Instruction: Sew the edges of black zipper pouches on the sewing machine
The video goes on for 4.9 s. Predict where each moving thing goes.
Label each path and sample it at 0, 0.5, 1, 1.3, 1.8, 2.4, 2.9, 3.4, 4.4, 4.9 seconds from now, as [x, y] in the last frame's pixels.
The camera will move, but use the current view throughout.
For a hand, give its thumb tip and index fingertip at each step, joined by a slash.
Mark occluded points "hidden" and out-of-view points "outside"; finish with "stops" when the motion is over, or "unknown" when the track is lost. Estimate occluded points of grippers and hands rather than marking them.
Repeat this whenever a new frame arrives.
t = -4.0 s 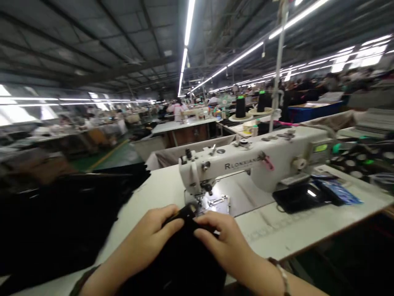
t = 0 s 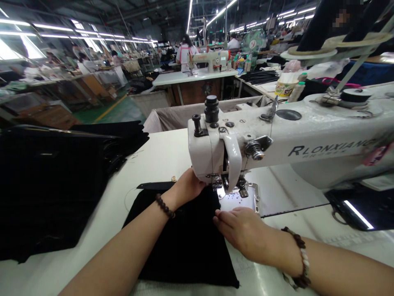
black zipper pouch: [183, 234] [184, 222] [183, 216] [171, 214] [168, 215] [170, 216] [168, 217] [168, 213] stops
right hand: [224, 228]/[214, 221] [223, 216]/[214, 210] [223, 209]/[212, 205] [257, 225]/[245, 217] [231, 204]/[234, 198] [236, 252]/[228, 245] [235, 261]/[227, 257] [233, 266]/[226, 260] [226, 252]/[219, 231] [241, 279]/[233, 271]

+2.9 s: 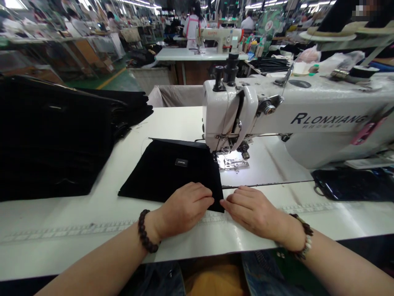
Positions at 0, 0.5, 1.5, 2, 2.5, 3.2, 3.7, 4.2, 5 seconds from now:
left hand: [209, 204]/[215, 203] [209, 207]/[213, 208] [202, 183]/[208, 184] [210, 207]/[215, 209] [207, 199]/[212, 200] [192, 173]/[190, 170] [203, 193]/[203, 195] [206, 200]/[210, 200] [210, 205]/[215, 205]
right hand: [229, 209]/[222, 207] [227, 213]/[221, 211] [221, 206]/[216, 191] [232, 223]/[226, 219] [229, 194]/[220, 182] [227, 177]/[217, 168] [228, 181]/[217, 177] [225, 186]/[218, 181] [233, 212]/[227, 211]

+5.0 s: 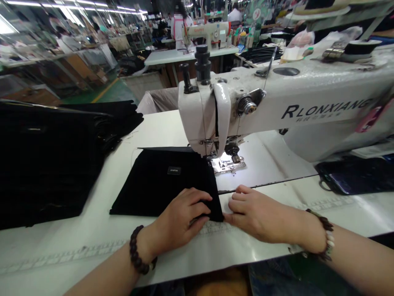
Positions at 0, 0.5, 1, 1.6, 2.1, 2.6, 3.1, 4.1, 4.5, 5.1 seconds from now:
black zipper pouch: [167, 183] [166, 184] [165, 183] [166, 175] [166, 156] [164, 147] [164, 147] [185, 227] [188, 236] [187, 229]
left hand: [206, 215]/[211, 215] [208, 218]/[217, 217] [207, 218]/[216, 218] [207, 203]/[214, 206] [203, 179]/[209, 180] [200, 165]/[204, 170] [201, 165]/[206, 168] [214, 239]/[221, 217] [211, 216]/[215, 202] [209, 192]/[213, 176]
right hand: [232, 220]/[226, 220] [234, 229]/[225, 221] [231, 228]/[218, 223] [223, 208]/[222, 216] [215, 185]/[218, 189] [216, 183]/[217, 189] [215, 183]/[216, 188] [228, 192]/[214, 188] stops

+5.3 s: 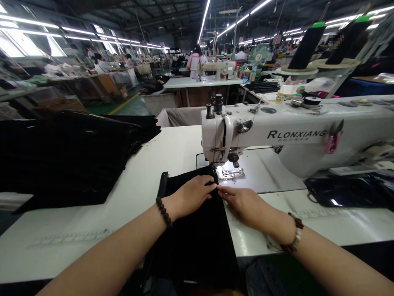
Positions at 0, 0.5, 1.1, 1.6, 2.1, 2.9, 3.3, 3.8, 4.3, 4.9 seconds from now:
black zipper pouch: [192, 225] [193, 221] [195, 221] [194, 219] [195, 220] [194, 222] [193, 218] [192, 193] [191, 173] [189, 156]
left hand: [211, 201]/[216, 192] [207, 270]/[222, 255] [228, 285]/[230, 266] [221, 280]/[235, 275] [225, 286]/[235, 279] [227, 292]/[234, 285] [227, 288]/[234, 288] [217, 236]/[221, 244] [214, 204]/[215, 210] [209, 180]/[211, 182]
right hand: [231, 203]/[217, 197] [238, 277]/[234, 292] [233, 290]/outside [234, 290]/outside outside outside/[245, 288] [253, 283]/outside [234, 242]/[232, 254] [227, 207]/[229, 216] [223, 187]/[219, 188]

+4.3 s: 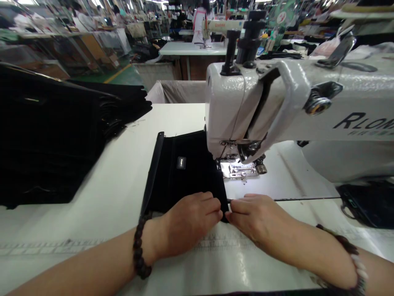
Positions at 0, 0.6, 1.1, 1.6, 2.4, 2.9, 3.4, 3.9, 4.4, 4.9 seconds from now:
black zipper pouch: [188, 169] [186, 144] [185, 137] [169, 163] [183, 231] [184, 230] [185, 227] [183, 233] [174, 236] [175, 236]
left hand: [218, 217]/[217, 222] [211, 179]/[213, 180] [210, 163]/[215, 166] [204, 181]/[212, 180] [218, 197]/[221, 185] [205, 193]/[225, 189] [205, 191]/[220, 190] [213, 209]/[226, 199] [235, 292]/[234, 231] [231, 291]/[237, 254]
right hand: [235, 219]/[237, 231] [230, 191]/[224, 190] [231, 191]/[225, 192] [231, 191]/[226, 193] [233, 197]/[231, 199] [233, 214]/[222, 203] [237, 217]/[234, 222] [258, 253]/[247, 260] [270, 260]/[252, 271] [276, 276]/[265, 280]

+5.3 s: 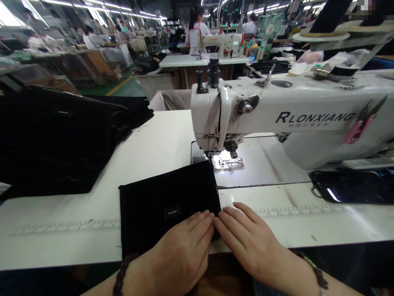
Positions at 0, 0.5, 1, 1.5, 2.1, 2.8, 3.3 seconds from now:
black zipper pouch: [171, 206] [170, 210] [170, 193] [172, 171] [174, 158] [174, 160] [175, 154]
left hand: [210, 250]/[218, 229] [215, 206]/[218, 191] [210, 189]/[214, 178] [202, 197]/[210, 188] [196, 187]/[207, 178] [199, 189]/[208, 180] [198, 179]/[208, 173]
right hand: [231, 235]/[215, 223] [237, 238]/[217, 231] [222, 217]/[214, 211] [216, 195]/[210, 185] [220, 172]/[219, 165] [221, 176]/[222, 172] [214, 176]/[214, 169]

